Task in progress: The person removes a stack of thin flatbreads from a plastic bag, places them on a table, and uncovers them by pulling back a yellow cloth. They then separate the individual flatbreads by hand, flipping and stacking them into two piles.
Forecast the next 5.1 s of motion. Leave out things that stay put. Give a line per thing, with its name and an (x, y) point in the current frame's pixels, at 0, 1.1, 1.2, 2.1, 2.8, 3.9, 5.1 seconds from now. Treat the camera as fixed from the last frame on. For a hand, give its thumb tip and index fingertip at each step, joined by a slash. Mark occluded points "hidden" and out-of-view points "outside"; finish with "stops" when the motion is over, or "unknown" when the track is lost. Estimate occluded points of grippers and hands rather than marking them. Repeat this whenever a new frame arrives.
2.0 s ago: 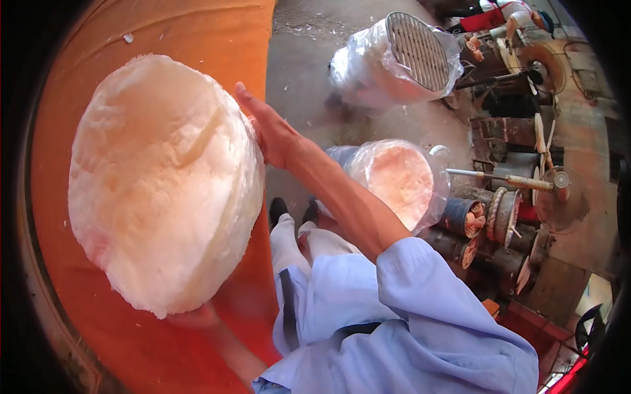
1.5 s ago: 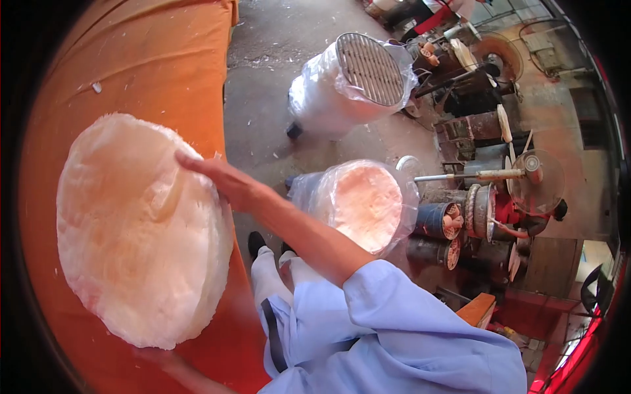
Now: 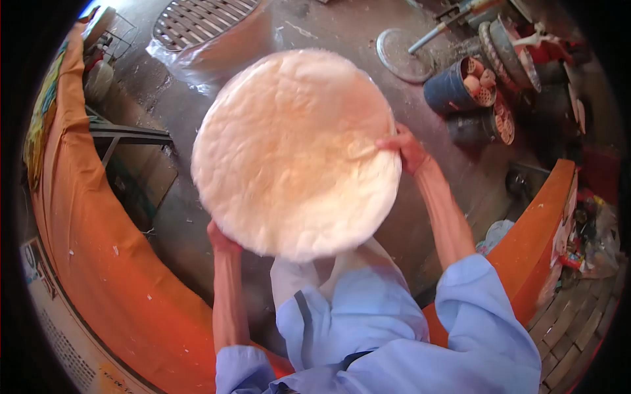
thick round stack of flatbreads: (296, 155) (310, 137) stops
clear plastic bag: hidden (387, 135) (391, 139) (338, 208) (318, 222) (317, 168) (315, 170)
left hand: (218, 210)/(231, 193) (251, 195)/(245, 195) (246, 206)/(240, 207) (233, 211)/(243, 216) (219, 142)/(223, 141) (237, 123)/(236, 134) (204, 143)/(214, 141)
right hand: (379, 144)/(366, 125) (376, 167)/(371, 169) (384, 171)/(378, 172) (390, 189)/(392, 195) (377, 75)/(375, 80) (325, 57)/(334, 60) (401, 72)/(404, 75)

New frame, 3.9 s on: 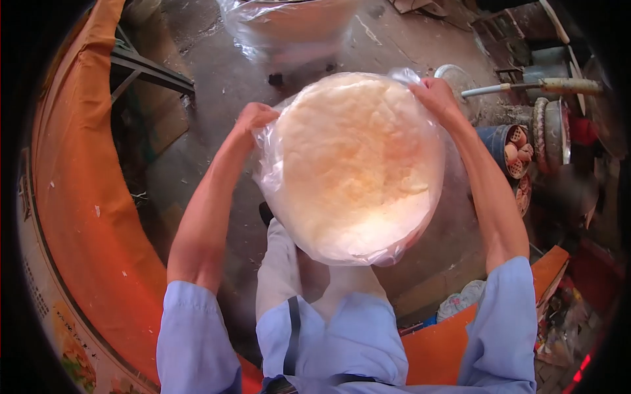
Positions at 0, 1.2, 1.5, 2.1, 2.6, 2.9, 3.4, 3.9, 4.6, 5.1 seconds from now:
clear plastic bag: (350, 192) (349, 196) (351, 175) (349, 160) (344, 142) (334, 94) stops
left hand: (282, 111)/(277, 122) (241, 125)/(253, 126) (250, 206)/(249, 174) (99, 223)/(79, 216) (63, 173)/(56, 170) (66, 127)/(58, 125) (65, 118)/(61, 122) (64, 117)/(60, 122) unknown
right hand: (411, 83)/(417, 89) (473, 131)/(472, 134) (390, 182)/(429, 131) (310, 204)/(336, 153) (338, 181)/(339, 173) outside outside outside unknown

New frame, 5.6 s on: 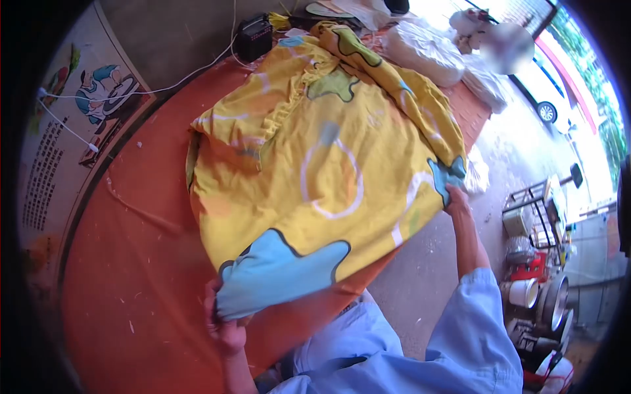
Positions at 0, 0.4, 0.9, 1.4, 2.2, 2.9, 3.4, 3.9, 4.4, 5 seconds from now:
yellow patterned cloth: (320, 163) (343, 98) (315, 108) (353, 22) (352, 36) stops
thin bunch of flatbreads: hidden hidden hidden (307, 171) (299, 103) (344, 70) (347, 133) (334, 114) (295, 130) (274, 135)
left hand: (230, 314)/(217, 287) (271, 202)/(263, 183) (309, 198)/(289, 177) (285, 250)/(272, 246) (309, 244)/(314, 238) (361, 190)/(361, 189) (371, 185)/(374, 189) (351, 181)/(351, 179) (295, 184)/(299, 183) (291, 179)/(293, 180)
right hand: (447, 177)/(445, 179) (378, 110)/(381, 102) (335, 166)/(308, 140) outside (341, 70)/(340, 71) (371, 10)/(372, 7) (397, 152)/(392, 152) (388, 84)/(385, 85) (331, 104)/(325, 108) (313, 165)/(299, 155)

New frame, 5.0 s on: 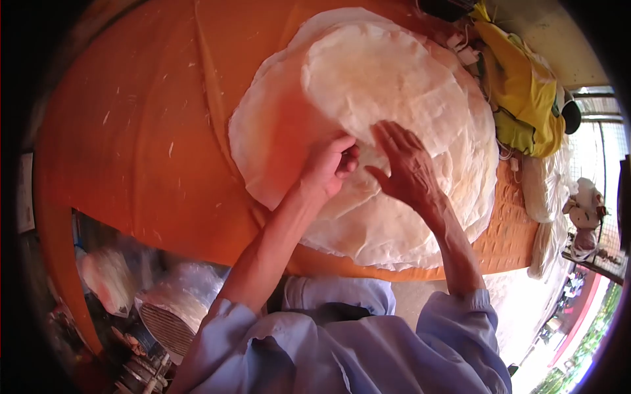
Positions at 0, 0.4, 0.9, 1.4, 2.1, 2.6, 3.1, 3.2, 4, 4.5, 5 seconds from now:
thin bunch of flatbreads: (380, 84) (379, 48) (312, 133) (319, 121) (361, 169) (363, 156) (399, 95) (391, 115) (436, 72) (445, 49) (454, 27)
left hand: (350, 137)/(351, 141) (283, 198)/(284, 193) (274, 204)/(282, 196) (260, 201)/(280, 193) (325, 245)/(335, 235) (299, 230)/(320, 220) (322, 210)/(325, 201) (332, 210)/(334, 203) (346, 211)/(333, 209) (360, 201)/(340, 189) (360, 216)/(351, 206)
right hand: (383, 151)/(383, 129) (462, 112)/(442, 84) (333, 204)/(329, 201) (329, 192)/(325, 186) (398, 252)/(387, 238) (397, 233)/(400, 226) (422, 177)/(415, 175) (408, 182)/(406, 180) (405, 179)/(397, 164) (336, 184)/(315, 165) (538, 45)/(534, 29)

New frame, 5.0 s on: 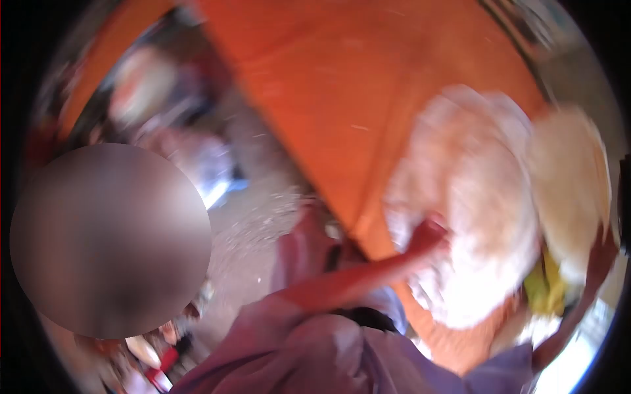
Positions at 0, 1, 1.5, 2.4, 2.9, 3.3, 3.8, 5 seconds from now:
thin bunch of flatbreads: (570, 187) (504, 205) (508, 208) (513, 203) (496, 180) (516, 198) (516, 193) (523, 197)
left hand: (451, 236)/(445, 225) (465, 229)/(460, 228) (465, 229)/(464, 229) (453, 217)/(447, 208) (469, 221)/(469, 225) (462, 226)/(458, 224) (459, 217)/(453, 207) (467, 224)/(465, 222)
right hand: (601, 232)/(605, 225) (483, 257)/(485, 252) (476, 250)/(484, 244) (498, 248)/(499, 244) (475, 231)/(484, 215) (539, 227)/(541, 228) (512, 237)/(509, 236) (520, 245)/(519, 235)

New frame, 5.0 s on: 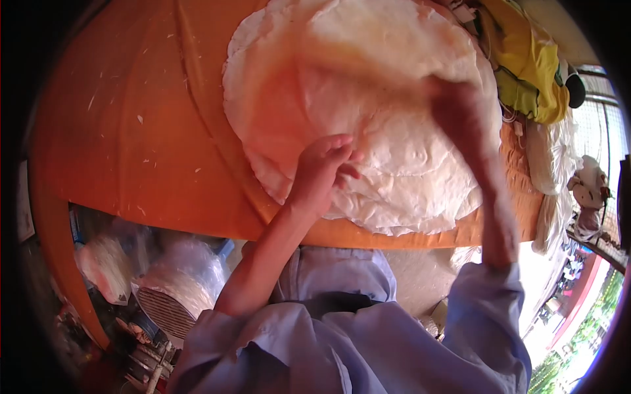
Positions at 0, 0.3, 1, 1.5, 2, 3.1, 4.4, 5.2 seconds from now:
thin bunch of flatbreads: (385, 44) (415, 63) (398, 71) (387, 58) (337, 127) (307, 128) (147, 140) (147, 140)
single thin flatbread: hidden hidden hidden hidden hidden hidden (249, 83) (395, 23)
left hand: (347, 146)/(350, 140) (331, 162)/(334, 155) (361, 155)/(369, 149) (266, 163)/(269, 154) (303, 206)/(302, 183) (242, 170)/(234, 156) (106, 198)/(99, 194) (351, 90)/(355, 90)
right hand: (441, 97)/(430, 86) (431, 135)/(425, 129) (408, 134)/(408, 131) (420, 129)/(421, 126) (361, 227)/(380, 175) (397, 111)/(398, 95) (315, 53)/(332, 52) (468, 36)/(482, 35)

